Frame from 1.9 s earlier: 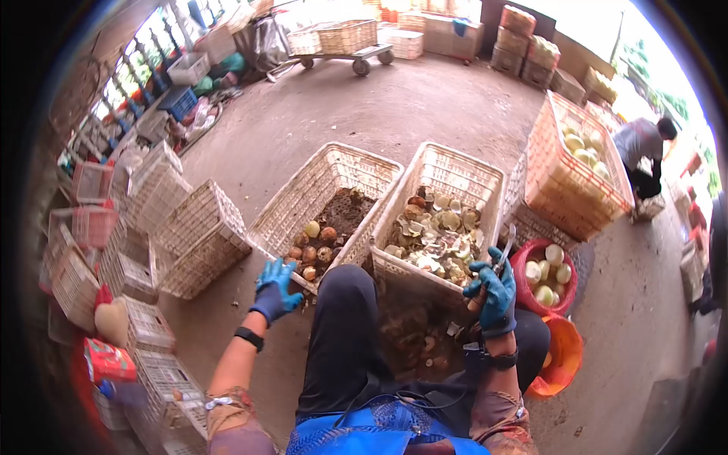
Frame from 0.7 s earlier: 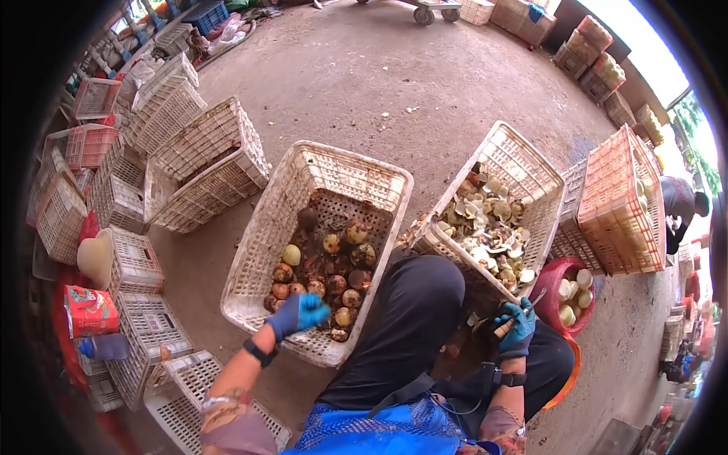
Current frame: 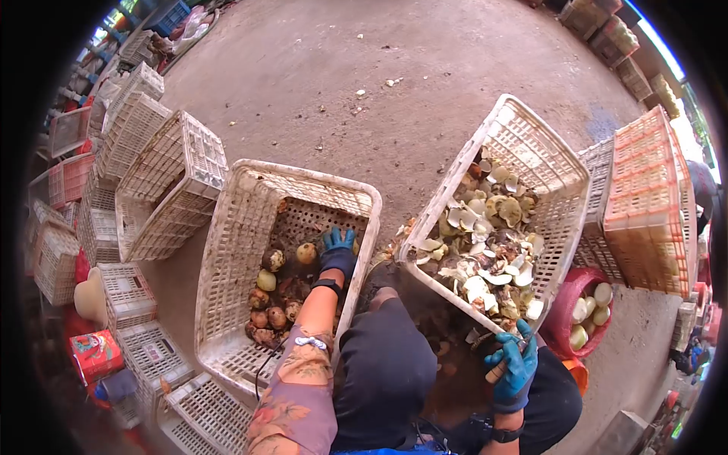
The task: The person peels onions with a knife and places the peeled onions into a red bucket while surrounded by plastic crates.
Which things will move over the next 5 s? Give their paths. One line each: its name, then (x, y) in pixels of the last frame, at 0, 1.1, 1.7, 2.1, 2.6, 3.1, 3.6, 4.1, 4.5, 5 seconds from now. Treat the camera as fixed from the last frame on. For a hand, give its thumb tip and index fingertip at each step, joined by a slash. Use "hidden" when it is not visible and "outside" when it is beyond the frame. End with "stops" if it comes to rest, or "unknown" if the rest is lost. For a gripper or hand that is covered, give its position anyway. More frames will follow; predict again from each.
curved paring knife: (514, 350) (508, 399) (507, 352) (496, 328) (497, 334) (517, 330) (537, 326) (557, 321) (582, 338) (533, 357)
large mottled onion: (338, 235) outside (590, 415) (577, 416) (561, 400) (598, 432) (574, 387) (596, 408) (616, 423) (586, 415)
left hand: (352, 254)/(349, 231) (451, 366)/(507, 343) (504, 314)/(517, 308) (495, 311)/(506, 302) (481, 295)/(498, 292) (526, 332)/(530, 329) (492, 301)/(498, 290) (512, 331)/(523, 299) (547, 358)/(557, 323) (505, 318)/(518, 305)
right hand: (511, 343)/(518, 324) (493, 428)/(506, 413) (504, 369)/(513, 361) (494, 350)/(503, 337) (490, 360)/(503, 340) (499, 349)/(513, 332) (509, 333)/(516, 318) (551, 341)/(531, 319) (558, 365)/(571, 324) (524, 368)/(541, 347)

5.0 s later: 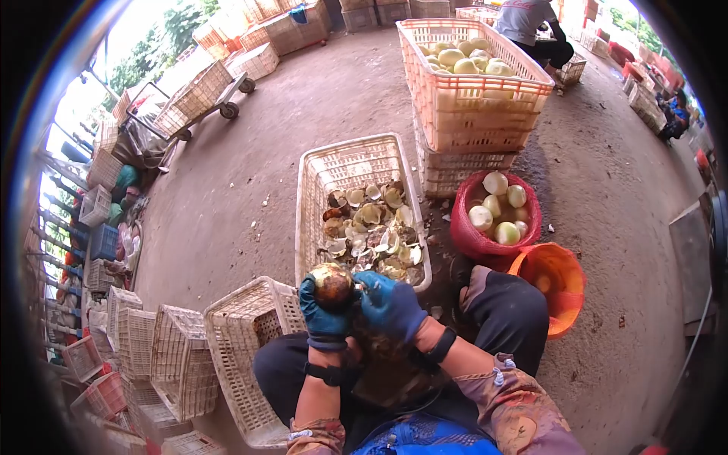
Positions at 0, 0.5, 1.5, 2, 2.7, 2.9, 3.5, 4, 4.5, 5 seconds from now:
curved paring knife: (358, 287) (340, 296) (350, 286) (371, 277) (375, 251) (370, 252) (361, 286) (353, 299) (362, 295) (374, 295)
large mottled onion: (331, 286) (332, 284) (340, 285) (350, 284) (350, 272) (347, 276) (332, 285) (322, 287) (335, 295) (337, 293)
left hand: (307, 281)/(331, 268) (304, 282)/(326, 270) (326, 276)/(334, 271) (333, 283)/(339, 270) (354, 282)/(343, 254) (334, 281)/(337, 258) (300, 283)/(319, 267) (309, 285)/(312, 269) (316, 287)/(322, 279) (314, 283)/(324, 275)
right hand: (362, 297)/(356, 277) (361, 310)/(356, 293) (366, 300)/(363, 275) (372, 282)/(379, 268) (367, 272)/(353, 267) (366, 284)/(354, 270) (369, 290)/(362, 279) (383, 311)/(367, 293) (385, 297)/(372, 280) (377, 278)/(379, 267)

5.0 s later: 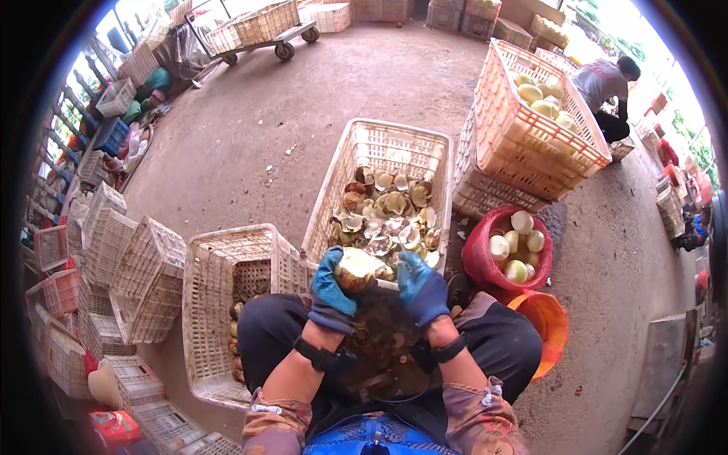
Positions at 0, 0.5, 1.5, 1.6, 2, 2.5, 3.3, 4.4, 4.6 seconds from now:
curved paring knife: (389, 284) (401, 247) (402, 258) (403, 261) (401, 266) (406, 271) (383, 265) (419, 246) (404, 257)
large mottled onion: (354, 270) (373, 261) (374, 266) (376, 267) (379, 270) (377, 273) (356, 254) (383, 255) (379, 263)
left hand: (335, 252)/(346, 247) (377, 267)/(372, 245) (391, 283)/(372, 246) (385, 280)/(371, 246) (382, 286)/(377, 254) (378, 284)/(370, 254) (367, 264)/(349, 239) (390, 275)/(375, 237) (389, 283)/(379, 250)
right hand: (399, 269)/(403, 259) (396, 270)/(386, 257) (404, 280)/(395, 264) (407, 281)/(398, 266) (411, 291)/(400, 290) (409, 291)/(401, 295) (390, 295)/(394, 292) (407, 261)/(398, 246) (398, 270)/(394, 252)

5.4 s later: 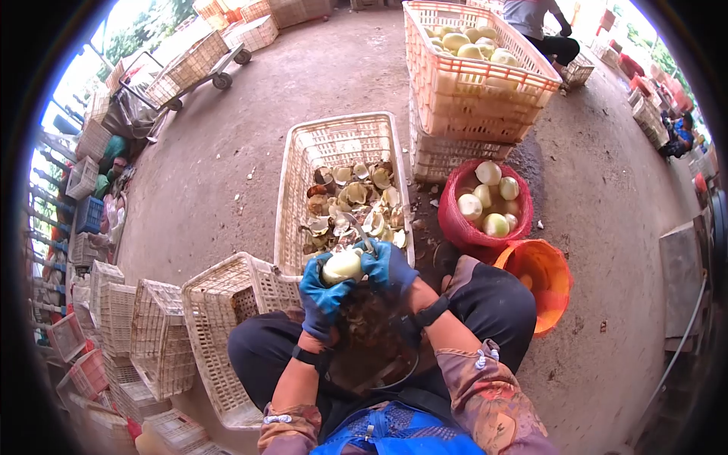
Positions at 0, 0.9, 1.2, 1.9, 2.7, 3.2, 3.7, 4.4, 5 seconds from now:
curved paring knife: (364, 237) (377, 227) (381, 218) (354, 249) (465, 257) (416, 234) (376, 258) (345, 294) (335, 283)
large mottled onion: (342, 267) (342, 270) (320, 258) (322, 260) (456, 243) hidden hidden hidden hidden
left hand: (351, 280)/(334, 257) (345, 271)/(341, 254) (307, 260)/(312, 249) (307, 258)/(320, 250) (489, 254)/(491, 245) (433, 211)/(443, 207) (189, 357)/(195, 353) (291, 365)/(277, 352) (293, 317)/(283, 303)
right hand: (360, 254)/(353, 252) (370, 232)/(365, 227) (372, 227)/(377, 213) (347, 255)/(350, 236) (447, 266)/(463, 227) (401, 248)/(418, 197) (364, 282)/(363, 243) (335, 294)/(339, 275) (335, 296)/(333, 275)

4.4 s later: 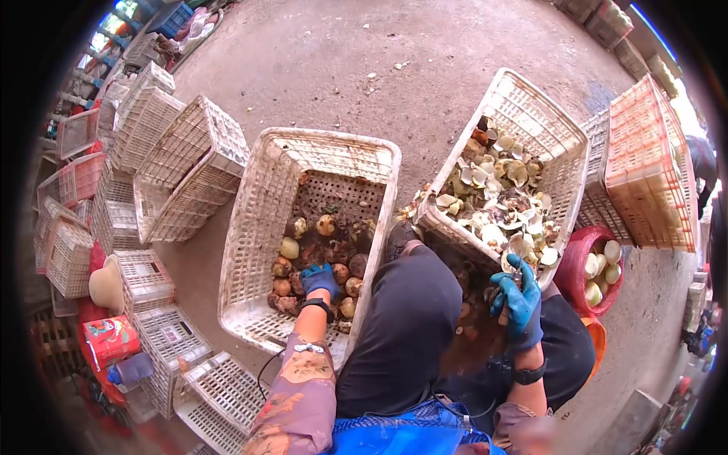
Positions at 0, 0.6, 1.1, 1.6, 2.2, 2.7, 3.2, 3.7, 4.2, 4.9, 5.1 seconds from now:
curved paring knife: (508, 284) (503, 266) (510, 269) (490, 283) (535, 253) (522, 271) (513, 262) hidden hidden (532, 224) (558, 232)
small mottled onion: (363, 232) (358, 226) (328, 224) (402, 190) (520, 237) (509, 238) (521, 250) (509, 245) (522, 238) (532, 241) (534, 248)
left hand: (336, 287)/(327, 263) (373, 239)/(370, 218) (312, 219)/(328, 210) (353, 173)/(393, 143) (519, 229)/(530, 220) (510, 228)/(515, 217) (533, 247)/(531, 241) (527, 244)/(517, 235) (542, 244)/(530, 228) (544, 242)/(539, 221) (552, 250)/(544, 229)
right hand: (505, 280)/(508, 259) (498, 279)/(503, 254) (502, 278)/(504, 252) (503, 311)/(509, 285) (526, 290)/(532, 282) (510, 298)/(521, 285) (511, 278)/(518, 266) (514, 277)/(519, 268) (514, 262)/(516, 249) (520, 247)/(514, 235) (549, 255)/(536, 234)

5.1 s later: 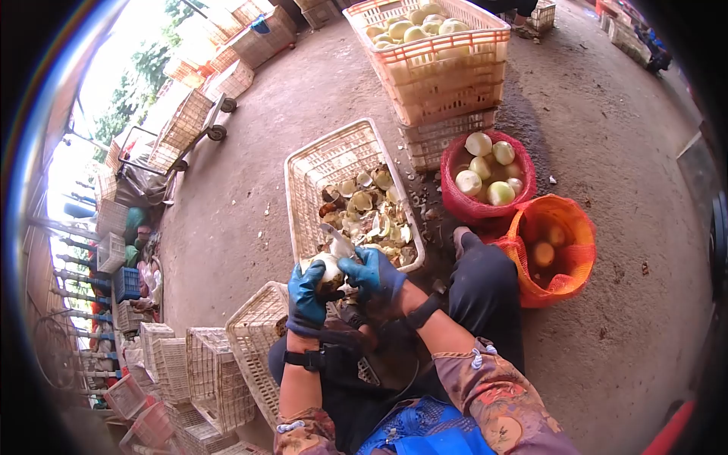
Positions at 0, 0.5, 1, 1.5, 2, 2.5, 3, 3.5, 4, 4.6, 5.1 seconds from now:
curved paring knife: (339, 240) (357, 236) (350, 233) (345, 224) (339, 225) (363, 242) (325, 271) (322, 276) (327, 263) (337, 258) (342, 255)
left hand: (319, 267)/(320, 256) (327, 279)/(320, 258) (317, 273)/(310, 250) (316, 262)/(327, 250) (316, 265)/(333, 254) (306, 265)/(317, 256) (290, 260)/(313, 252) (295, 261)/(311, 252) (317, 263)/(312, 254) (316, 259)/(318, 254) (329, 262)/(323, 257)
right hand: (339, 262)/(334, 256) (348, 248)/(354, 245) (347, 246)/(348, 259) (343, 249)/(341, 248) (339, 249)/(340, 250) (359, 252)/(371, 238) (345, 291)/(346, 277) (346, 290)/(344, 278) (354, 275)/(351, 271) (351, 278)/(352, 263) (358, 270)/(354, 257)

